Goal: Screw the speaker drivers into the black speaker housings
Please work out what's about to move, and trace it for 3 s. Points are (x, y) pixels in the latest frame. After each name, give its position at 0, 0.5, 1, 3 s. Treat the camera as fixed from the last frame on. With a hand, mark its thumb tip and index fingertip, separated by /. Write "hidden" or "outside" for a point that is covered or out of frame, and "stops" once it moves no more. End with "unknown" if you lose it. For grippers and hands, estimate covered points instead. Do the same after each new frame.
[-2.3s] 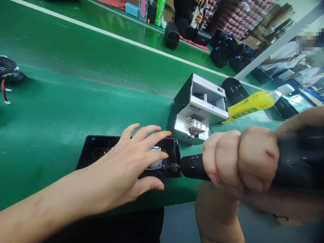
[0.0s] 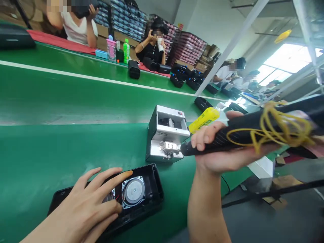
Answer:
black electric screwdriver with yellow bands: (251, 132) (249, 123) (246, 124) hidden
black speaker housing with two drivers: (109, 201) (109, 200) (110, 200) (119, 199)
left hand: (109, 205)/(117, 210) (103, 203)/(125, 197) (101, 203)/(127, 196) (113, 204)/(136, 196)
right hand: (296, 139)/(231, 113) (268, 133)/(209, 118) (267, 135)/(206, 119) unknown

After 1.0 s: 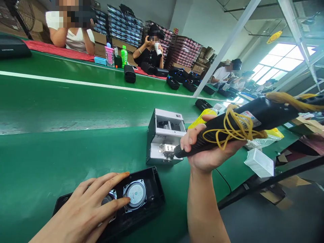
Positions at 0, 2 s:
black speaker housing with two drivers: (111, 205) (120, 203)
left hand: (103, 208)/(129, 200) (115, 208)/(137, 199)

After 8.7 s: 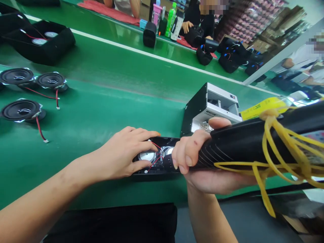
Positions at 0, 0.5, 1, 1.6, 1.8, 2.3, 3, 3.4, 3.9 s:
black electric screwdriver with yellow bands: (251, 145) (249, 147) (255, 153) (285, 158) (308, 160) (307, 160) (299, 159) (268, 160) (241, 155)
left hand: (149, 161)/(155, 152) (152, 162)/(157, 153) (153, 161)/(158, 153) (152, 158)/(161, 153) (159, 165)/(164, 160) (158, 161)/(158, 165) (159, 166)/(161, 170) (145, 160)/(151, 159) (146, 158)/(150, 157)
right hand: (266, 156)/(215, 122) (267, 155)/(214, 123) (253, 165)/(211, 134) unknown

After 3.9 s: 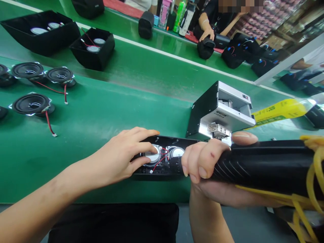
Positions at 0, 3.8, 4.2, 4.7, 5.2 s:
black electric screwdriver with yellow bands: (256, 165) outside hidden hidden (198, 130)
black speaker housing with two drivers: (162, 157) (155, 158) stops
left hand: (150, 157)/(154, 156) (133, 166)/(141, 152) (135, 167)/(143, 153) (141, 177)/(145, 155) (142, 177)/(147, 155)

